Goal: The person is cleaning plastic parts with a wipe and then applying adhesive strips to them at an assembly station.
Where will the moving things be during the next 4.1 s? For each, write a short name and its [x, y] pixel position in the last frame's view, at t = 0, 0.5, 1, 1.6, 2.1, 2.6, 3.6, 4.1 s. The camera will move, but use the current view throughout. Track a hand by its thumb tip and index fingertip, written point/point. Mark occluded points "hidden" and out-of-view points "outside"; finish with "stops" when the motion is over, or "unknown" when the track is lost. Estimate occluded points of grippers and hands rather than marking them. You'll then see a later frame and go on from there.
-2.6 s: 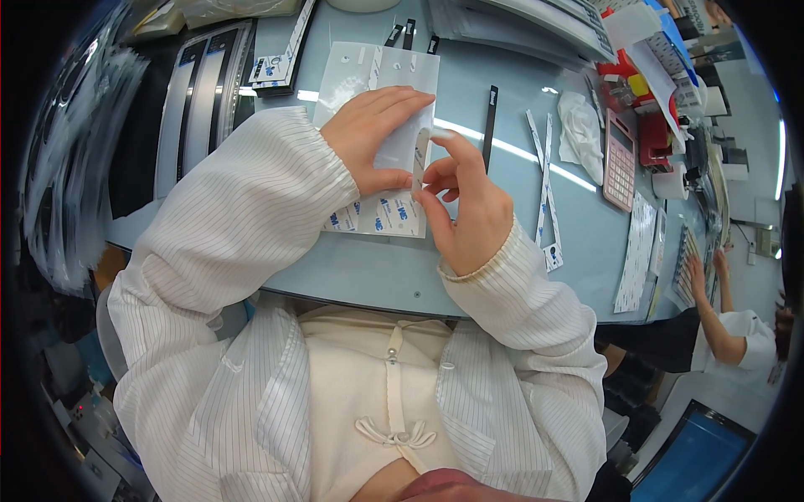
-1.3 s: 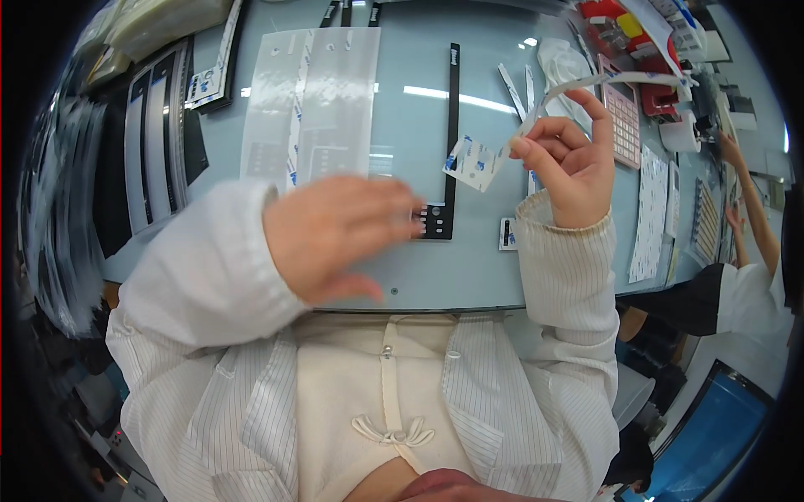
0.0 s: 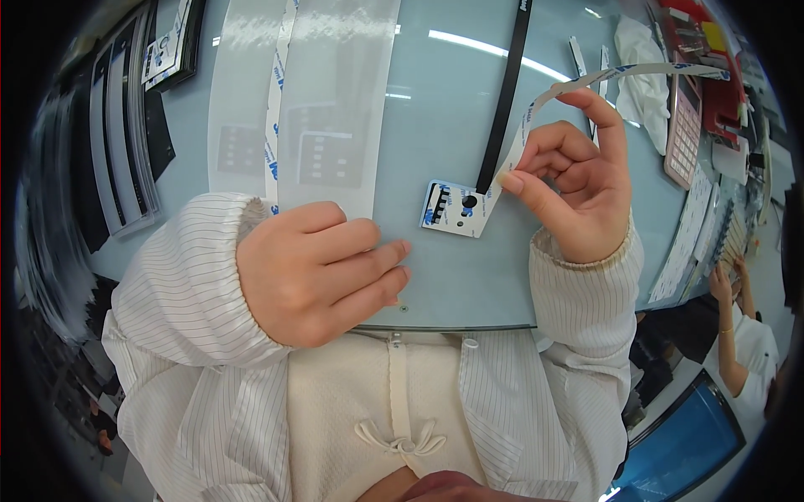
left hand: [380, 289]/[391, 263] [363, 285]/[385, 263] [358, 284]/[386, 262] [369, 288]/[389, 264] [376, 287]/[392, 265] [364, 287]/[390, 265] [382, 280]/[402, 248] [391, 286]/[418, 245]
right hand: [511, 180]/[554, 91] [507, 187]/[552, 92] [506, 186]/[552, 90] [507, 184]/[551, 91] [507, 183]/[551, 91] [507, 183]/[549, 92] [505, 183]/[547, 93] [504, 186]/[552, 109]

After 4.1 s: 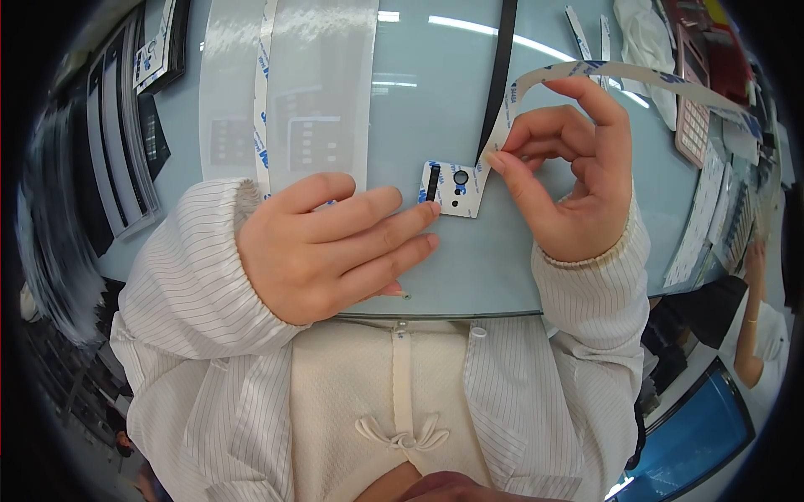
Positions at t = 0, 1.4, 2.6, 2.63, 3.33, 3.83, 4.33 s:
white L-shaped adhesive strip: [505, 113] [472, 157] [472, 157] [472, 159] [471, 140] [470, 135] [480, 127]
black L-shaped plastic panel: [492, 108] [469, 153] [470, 152] [470, 155] [475, 139] [473, 136] [480, 127]
left hand: [385, 273]/[410, 229] [388, 301]/[433, 261] [378, 290]/[429, 258] [378, 289]/[428, 257] [382, 293]/[424, 264] [386, 289]/[427, 260] [396, 276]/[435, 246]
right hand: [500, 163]/[543, 78] [487, 135]/[510, 101] [512, 82]/[529, 58] [515, 80]/[531, 53] [490, 110]/[495, 21] unknown

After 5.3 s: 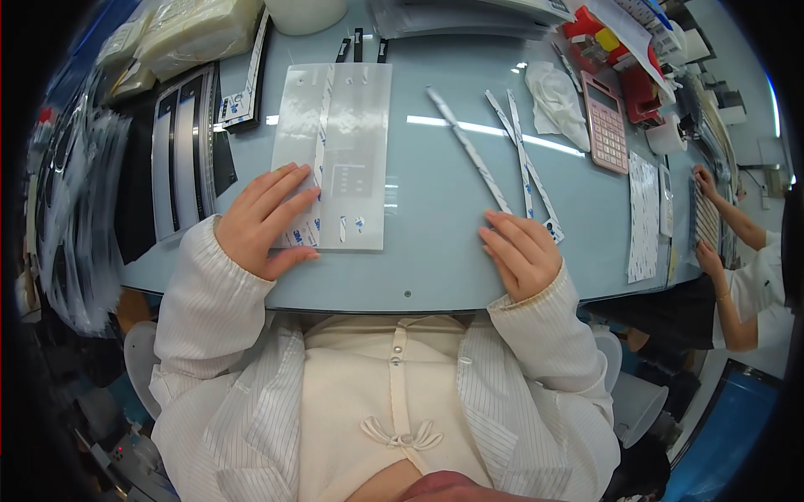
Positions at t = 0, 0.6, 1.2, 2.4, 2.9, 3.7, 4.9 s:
white L-shaped adhesive strip: [487, 179] [505, 169] stops
black L-shaped plastic panel: [487, 181] [505, 170] stops
translucent backing sheet: [333, 153] [339, 159] [460, 133] [411, 235] [411, 267] [406, 306] [393, 305]
white L-shaped adhesive strip: [319, 161] [319, 161] [445, 150] [404, 255] [419, 290] [401, 315] [379, 322]
left hand: [308, 253]/[312, 193] [315, 244]/[319, 191] [329, 240]/[348, 183] [385, 226]/[388, 202] [407, 283]/[418, 240] [385, 266]/[374, 256] [409, 255]/[389, 246]
right hand: [492, 249]/[492, 230] [425, 250]/[433, 193] [514, 182]/[513, 162] [456, 266]/[460, 224] [440, 226]/[436, 241] [440, 261]/[452, 257] [447, 249]/[455, 247]

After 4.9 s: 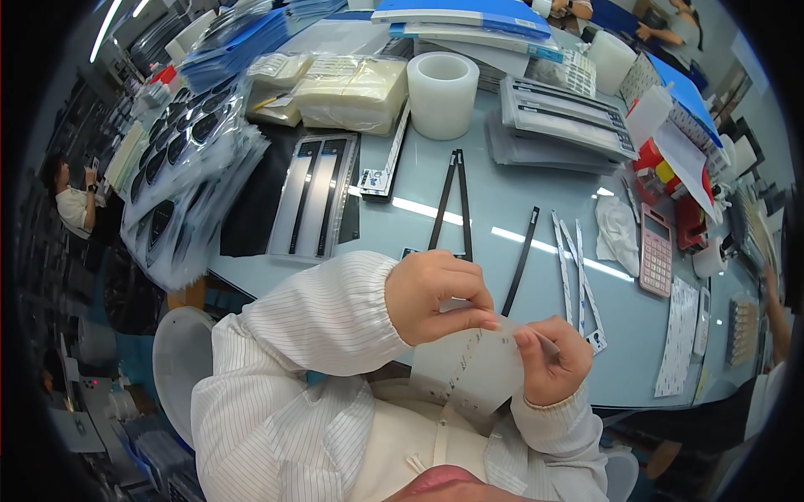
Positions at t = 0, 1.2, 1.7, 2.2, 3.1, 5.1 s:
translucent backing sheet: [467, 361] [466, 354] [464, 352] [457, 349] [460, 349] [533, 501]
left hand: [489, 328]/[477, 319] [480, 346]/[485, 319] [479, 345]/[486, 335] [468, 349]/[478, 337] [466, 321]/[480, 297] unknown
right hand: [516, 331]/[521, 331] [514, 334]/[519, 335] [526, 349]/[525, 352] [510, 311]/[502, 324] [520, 314]/[515, 321] outside

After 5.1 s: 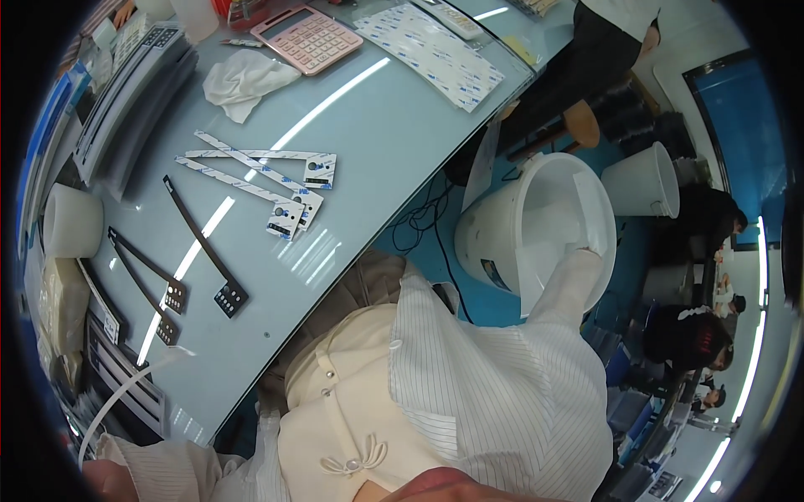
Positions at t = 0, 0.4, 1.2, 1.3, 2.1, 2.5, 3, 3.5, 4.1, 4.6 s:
white L-shaped adhesive strip: hidden hidden [110, 351] [104, 363] [104, 281] [109, 251] [138, 245] [156, 223] [218, 233] [219, 239]
right hand: [627, 222]/[625, 226] [613, 146]/[610, 150] [138, 324]/[117, 317] [135, 329]/[121, 321] [77, 290]/[84, 278] [113, 256]/[78, 195] [165, 262]/[110, 172] [176, 242]/[130, 139] [237, 260]/[207, 185] [241, 262]/[199, 184]

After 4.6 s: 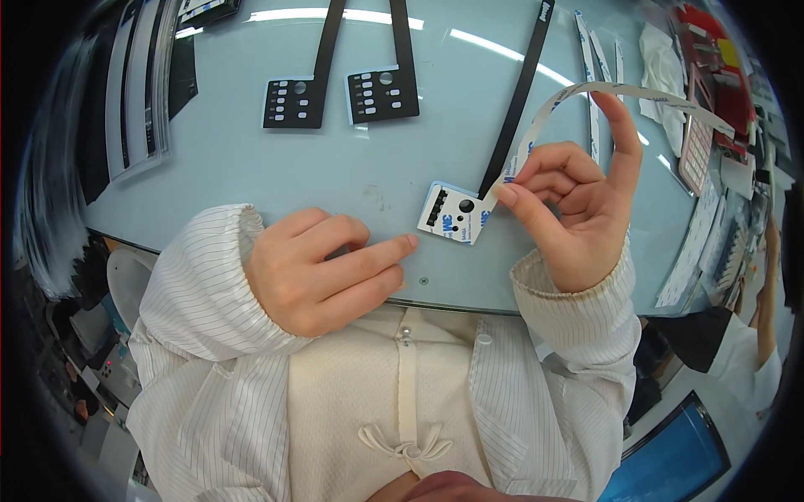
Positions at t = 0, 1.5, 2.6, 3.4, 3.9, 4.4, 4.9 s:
white L-shaped adhesive strip: [524, 143] [523, 139] [519, 141] [494, 182] [480, 179] stops
black L-shaped plastic panel: [507, 131] [507, 131] [506, 128] [493, 170] [499, 146] [497, 147] [499, 140]
left hand: [370, 271]/[381, 264] [371, 266]/[377, 258] [373, 256]/[408, 243] [400, 307]/[438, 278] [398, 310]/[424, 278] stops
right hand: [508, 194]/[590, 90] [506, 190]/[586, 91] [505, 191]/[591, 102] [509, 176]/[554, 106] [493, 168]/[538, 108] [494, 169]/[537, 110] [503, 155]/[537, 107]

